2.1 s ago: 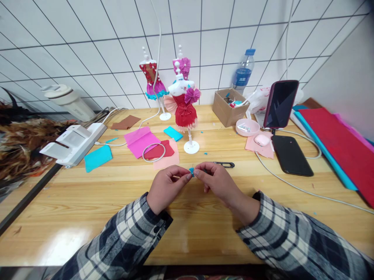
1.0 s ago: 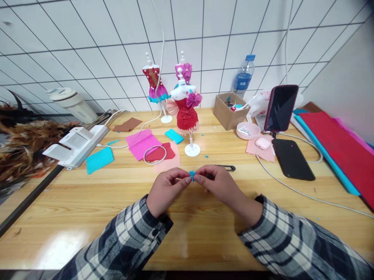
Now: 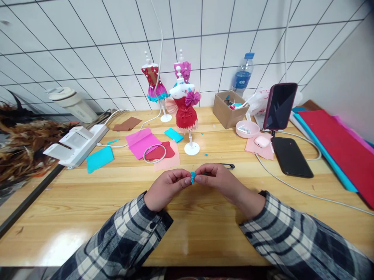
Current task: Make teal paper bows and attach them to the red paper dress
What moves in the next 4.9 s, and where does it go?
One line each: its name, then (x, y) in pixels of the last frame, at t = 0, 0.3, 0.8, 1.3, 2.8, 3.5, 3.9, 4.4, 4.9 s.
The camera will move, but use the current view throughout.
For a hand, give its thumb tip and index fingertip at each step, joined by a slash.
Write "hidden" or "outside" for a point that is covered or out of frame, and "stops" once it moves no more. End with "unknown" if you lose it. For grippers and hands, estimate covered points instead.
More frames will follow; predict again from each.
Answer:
small teal paper bow: (193, 177) (193, 180) (194, 176) (191, 171) (193, 174) (198, 180) (205, 201) (200, 189) (204, 198)
left hand: (194, 180)/(193, 183) (194, 183)/(194, 185) (192, 175)/(192, 179) (191, 175)/(190, 178) (193, 179)/(194, 181) (197, 184)/(197, 186) (202, 202)/(205, 202) (198, 189)/(200, 192) (203, 199)/(204, 201)
right hand: (193, 179)/(194, 180) (192, 182)/(193, 179) (192, 179)/(193, 176) (192, 177)/(192, 175) (211, 161)/(207, 152) (220, 164)/(217, 165) (208, 185)/(204, 187) (208, 182)/(204, 184) (205, 187)/(203, 184)

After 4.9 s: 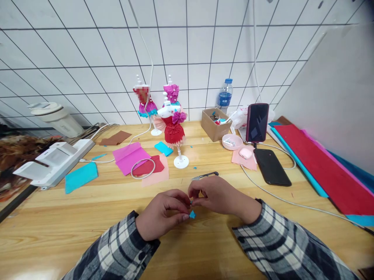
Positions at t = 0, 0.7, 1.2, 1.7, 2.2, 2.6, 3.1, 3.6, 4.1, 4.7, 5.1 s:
small teal paper bow: (192, 215) (195, 215) (190, 202) (178, 186) (179, 188) (180, 187) (179, 187) (184, 191) (183, 191) (180, 188) (178, 188)
left hand: (191, 216)/(193, 218) (194, 218)/(194, 220) (186, 202)/(188, 205) (177, 188)/(176, 193) (176, 191)/(176, 196) (178, 191)/(178, 195) (176, 190)/(176, 195) (181, 194)/(183, 196) (182, 195)/(182, 200) (179, 191)/(178, 194) (179, 190)/(178, 194)
right hand: (194, 203)/(192, 200) (196, 204)/(193, 200) (197, 195)/(190, 196) (184, 192)/(183, 190) (182, 195)/(177, 195) (183, 193)/(177, 193) (182, 197)/(185, 186) (180, 195)/(185, 193) (179, 199)/(184, 194) (178, 195)/(179, 192) (180, 193)/(179, 194)

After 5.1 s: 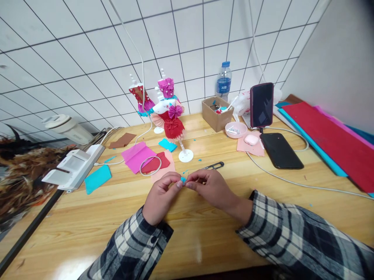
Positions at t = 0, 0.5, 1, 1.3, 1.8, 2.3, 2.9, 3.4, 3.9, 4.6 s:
small teal paper bow: (183, 180) (175, 174) (172, 177) (176, 178) (182, 181) (182, 184) (182, 180) (180, 177) (184, 185) (184, 185)
left hand: (184, 182)/(184, 186) (174, 178)/(177, 177) (174, 181)/(178, 181) (178, 183)/(179, 184) (181, 186)/(181, 180) (181, 183)/(180, 185) (183, 185)/(183, 189) (181, 183)/(180, 189) (181, 184)/(182, 188) (184, 186)/(183, 191)
right hand: (185, 185)/(185, 186) (210, 141)/(210, 139) (224, 100)/(221, 96) (191, 162)/(189, 161) (183, 182)/(184, 182) (182, 183)/(182, 180) (183, 178)/(183, 174) (181, 183)/(182, 184) (187, 188)/(187, 190) (188, 188)/(188, 187)

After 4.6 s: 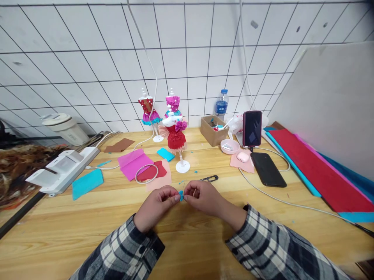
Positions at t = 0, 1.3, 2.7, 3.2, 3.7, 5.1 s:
left hand: (182, 196)/(180, 202) (182, 195)/(181, 198) (184, 195)/(183, 198) (183, 194)/(182, 194) (182, 194)/(182, 194) (181, 196)/(181, 197)
right hand: (185, 199)/(185, 197) (185, 197)/(186, 199) (182, 194)/(183, 192) (183, 191)/(184, 195) (184, 192)/(183, 193) (185, 196)/(184, 197)

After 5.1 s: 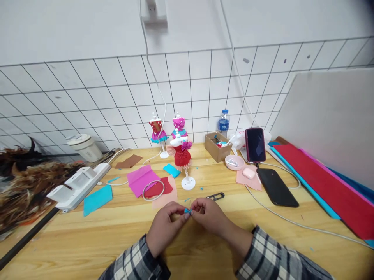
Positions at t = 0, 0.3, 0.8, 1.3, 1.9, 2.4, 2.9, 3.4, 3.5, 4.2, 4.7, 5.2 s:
small teal paper bow: (187, 212) (188, 213) (188, 215) (188, 214) (188, 209) (188, 211) (187, 212) (188, 204) (188, 204) (190, 207) (190, 209) (198, 214)
left hand: (188, 213)/(188, 215) (190, 213)/(188, 218) (190, 216)/(188, 220) (191, 217)/(189, 221) (189, 211)/(188, 215) (186, 208)/(189, 219) (189, 212)/(186, 218) (188, 206)/(187, 210) (188, 205)/(188, 209) (191, 209)/(189, 214) (184, 204)/(184, 208) (147, 197)/(147, 196)
right hand: (192, 213)/(191, 214) (192, 213)/(192, 213) (192, 213)/(192, 214) (189, 212)/(193, 215) (189, 208)/(190, 209) (198, 214)/(191, 215) (188, 212)/(190, 213) (188, 207)/(190, 211) (188, 206)/(190, 211) (194, 207)/(193, 208) (196, 208)/(197, 212) (208, 205)/(206, 209)

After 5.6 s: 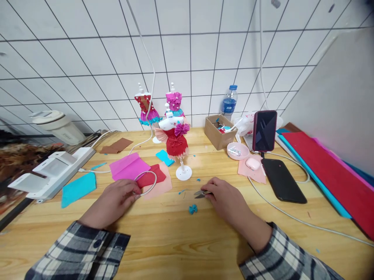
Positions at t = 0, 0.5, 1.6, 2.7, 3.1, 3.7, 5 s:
thin white tape roll: (145, 183) (153, 180) (165, 203) (169, 207) (172, 211) (166, 206) (137, 182)
black thread snips: (204, 193) (216, 186) hidden (212, 190) stops
left hand: (139, 194)/(139, 193) (147, 192)/(153, 181) (173, 219)/(179, 215) (175, 231)/(186, 226) (176, 234)/(182, 234) (175, 222)/(176, 225) (152, 192)/(151, 193)
right hand: (208, 194)/(202, 191) (221, 186)/(216, 187) (195, 200)/(192, 190) (183, 228)/(180, 222) (182, 226)/(179, 211) (185, 217)/(181, 206) (195, 208)/(195, 211)

